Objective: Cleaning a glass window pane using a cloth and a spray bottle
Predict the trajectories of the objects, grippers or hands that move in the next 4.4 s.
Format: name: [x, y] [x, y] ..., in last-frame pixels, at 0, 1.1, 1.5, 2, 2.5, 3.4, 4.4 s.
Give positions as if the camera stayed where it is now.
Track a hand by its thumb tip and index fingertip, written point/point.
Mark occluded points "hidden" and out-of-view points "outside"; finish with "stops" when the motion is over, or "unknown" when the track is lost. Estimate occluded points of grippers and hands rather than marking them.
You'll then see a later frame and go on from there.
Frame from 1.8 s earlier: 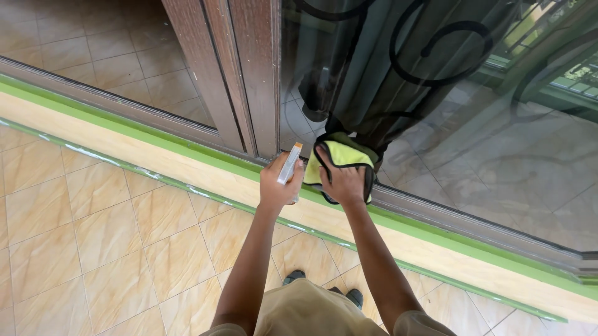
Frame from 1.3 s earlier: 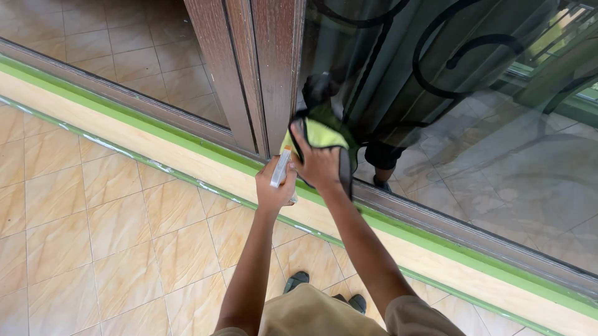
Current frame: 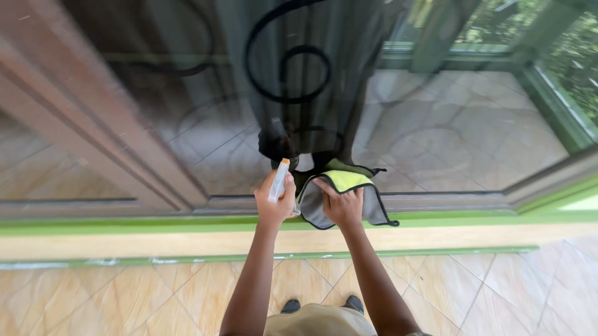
clear spray bottle with orange nozzle: [279, 183] [328, 183] [318, 187] [287, 196] [273, 191] [237, 223] [320, 189]
yellow-green and gray cloth: [343, 196] [415, 160] [387, 190] [333, 187] [325, 167] [284, 192] [391, 173]
left hand: [288, 175]/[291, 180] [342, 176]/[344, 181] [328, 178]/[331, 185] [297, 188]/[301, 192] [283, 183]/[284, 188] [247, 214]/[247, 218] [332, 186]/[333, 192]
right hand: [324, 187]/[313, 179] [393, 160]/[428, 130] [371, 190]/[381, 175] [304, 186]/[299, 173] [291, 172]/[289, 151] [270, 199]/[268, 194] [398, 172]/[418, 148]

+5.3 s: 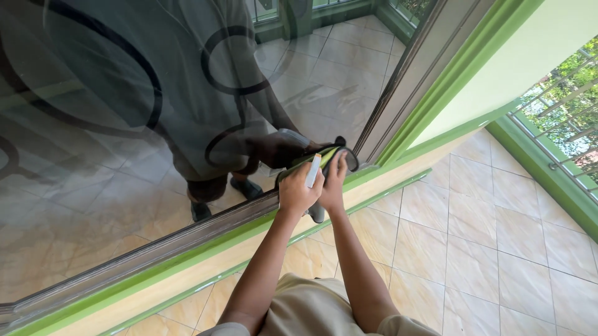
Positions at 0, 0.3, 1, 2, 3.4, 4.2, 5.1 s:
clear spray bottle with orange nozzle: [312, 174] [309, 180] [251, 212] [176, 245] [150, 265] [266, 176] [345, 124]
yellow-green and gray cloth: [327, 166] [334, 163] [308, 168] [205, 202] [168, 220] [347, 131] [361, 162]
left hand: [320, 168]/[314, 174] [318, 175]/[317, 178] [261, 200]/[264, 202] [180, 231]/[182, 233] [156, 249]/[161, 249] [275, 170]/[277, 174] [357, 120]/[349, 128]
right hand: [317, 174]/[337, 150] [330, 171]/[349, 146] [308, 146]/[309, 148] [189, 198]/[165, 191] [170, 214]/[142, 210] [352, 108]/[367, 96] [322, 165]/[341, 135]

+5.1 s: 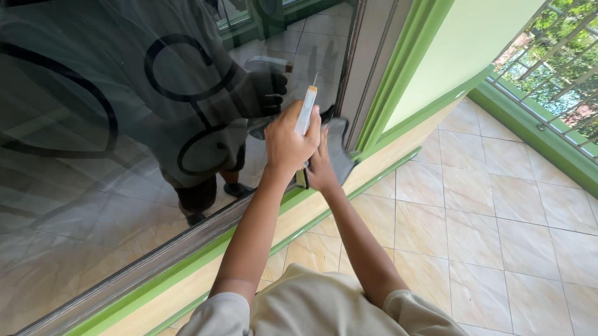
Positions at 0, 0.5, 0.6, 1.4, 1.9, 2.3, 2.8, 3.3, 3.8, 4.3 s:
clear spray bottle with orange nozzle: [305, 114] [263, 157] [248, 158] [240, 149] [245, 142] [280, 134] [317, 96] [340, 94] [324, 99] [310, 115]
yellow-green and gray cloth: [332, 151] [323, 109] [311, 133] [305, 113] [295, 129] [321, 107] [351, 66] [364, 60] [344, 114] [334, 115]
left hand: [315, 109]/[309, 118] [274, 144]/[277, 147] [258, 147]/[262, 151] [246, 141]/[238, 145] [258, 137]/[252, 135] [291, 132]/[284, 130] [328, 97]/[324, 93] [351, 91]/[347, 88] [336, 93]/[333, 95] [321, 108]/[320, 108]
right hand: [294, 160]/[308, 127] [276, 121]/[278, 88] [269, 140]/[263, 116] [287, 109]/[304, 76] [281, 137]/[279, 116] [302, 99]/[314, 67] [341, 59]/[359, 25] [348, 64]/[363, 32] [327, 114]/[335, 89] [317, 114]/[326, 91]

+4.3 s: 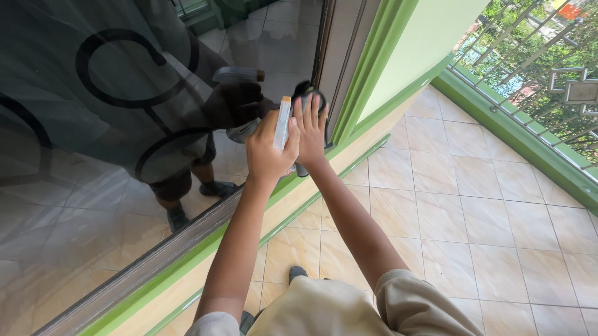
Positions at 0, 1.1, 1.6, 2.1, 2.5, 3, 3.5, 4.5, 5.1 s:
clear spray bottle with orange nozzle: [281, 126] [292, 152] [280, 162] [265, 162] [250, 171] [213, 180] [181, 206] [70, 330] outside
yellow-green and gray cloth: [308, 121] [313, 160] [296, 99] [290, 123] [282, 161] [263, 159] [229, 146] [105, 215] [30, 308]
left hand: [293, 118]/[292, 118] [296, 151]/[289, 135] [287, 156]/[279, 151] [276, 154]/[271, 153] [259, 160]/[255, 157] [222, 169]/[217, 165] [182, 202]/[171, 198] [73, 317]/[75, 315] outside
right hand: [290, 121]/[297, 96] [290, 168]/[292, 147] [285, 99]/[297, 67] [282, 121]/[289, 94] [268, 168]/[274, 144] [240, 157]/[247, 132] [210, 149]/[213, 119] [92, 216]/[67, 191] [21, 310]/outside

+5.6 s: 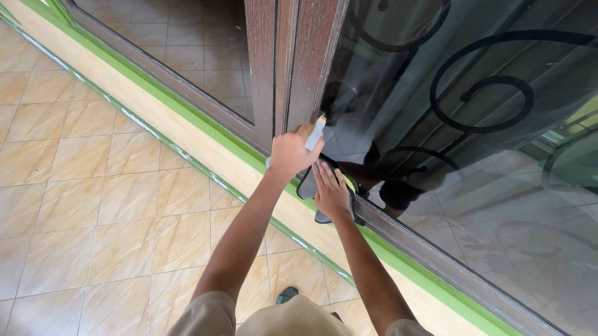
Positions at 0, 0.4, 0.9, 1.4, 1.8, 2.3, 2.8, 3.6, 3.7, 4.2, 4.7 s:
clear spray bottle with orange nozzle: [313, 136] [302, 163] [290, 173] [292, 167] [295, 169] [298, 174] [361, 176] [438, 210] [442, 215] [461, 244] [466, 279]
yellow-green and gray cloth: [327, 189] [342, 112] [323, 182] [324, 180] [348, 168] [343, 198] [388, 213] [513, 257] [525, 255] [522, 283] [502, 299]
left hand: [324, 139]/[312, 136] [313, 159]/[308, 158] [301, 170]/[295, 170] [303, 163]/[299, 164] [307, 167]/[303, 167] [309, 170]/[305, 172] [371, 172]/[368, 173] [450, 213]/[448, 211] [455, 218]/[453, 217] [472, 250]/[465, 246] [469, 291]/[479, 278]
right hand: [320, 186]/[313, 165] [340, 115]/[356, 81] [315, 176]/[306, 153] [327, 171]/[317, 146] [343, 161]/[346, 133] [349, 192]/[345, 168] [395, 209]/[390, 190] [510, 263]/[567, 256] [527, 257]/[566, 242] [514, 282]/[592, 305] [480, 276]/[517, 280]

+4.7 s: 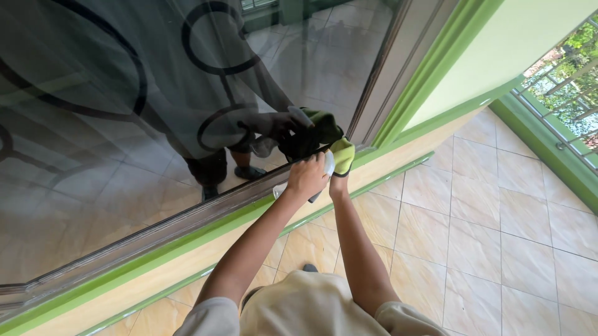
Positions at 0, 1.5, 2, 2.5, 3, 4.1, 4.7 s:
clear spray bottle with orange nozzle: [318, 171] [311, 164] [246, 178] [211, 185] [160, 212] [73, 243] [209, 172]
yellow-green and gray cloth: [340, 159] [343, 148] [308, 150] [274, 120] [228, 112] [127, 179] [269, 135]
left hand: [326, 176]/[321, 161] [320, 158]/[315, 157] [254, 169]/[254, 167] [219, 174]/[221, 176] [166, 196]/[167, 196] [77, 225]/[83, 227] [223, 159]/[226, 164]
right hand: [319, 162]/[333, 140] [332, 142]/[340, 118] [266, 151]/[271, 128] [256, 119]/[266, 85] [215, 108]/[223, 70] [77, 191]/[32, 178] [245, 123]/[244, 90]

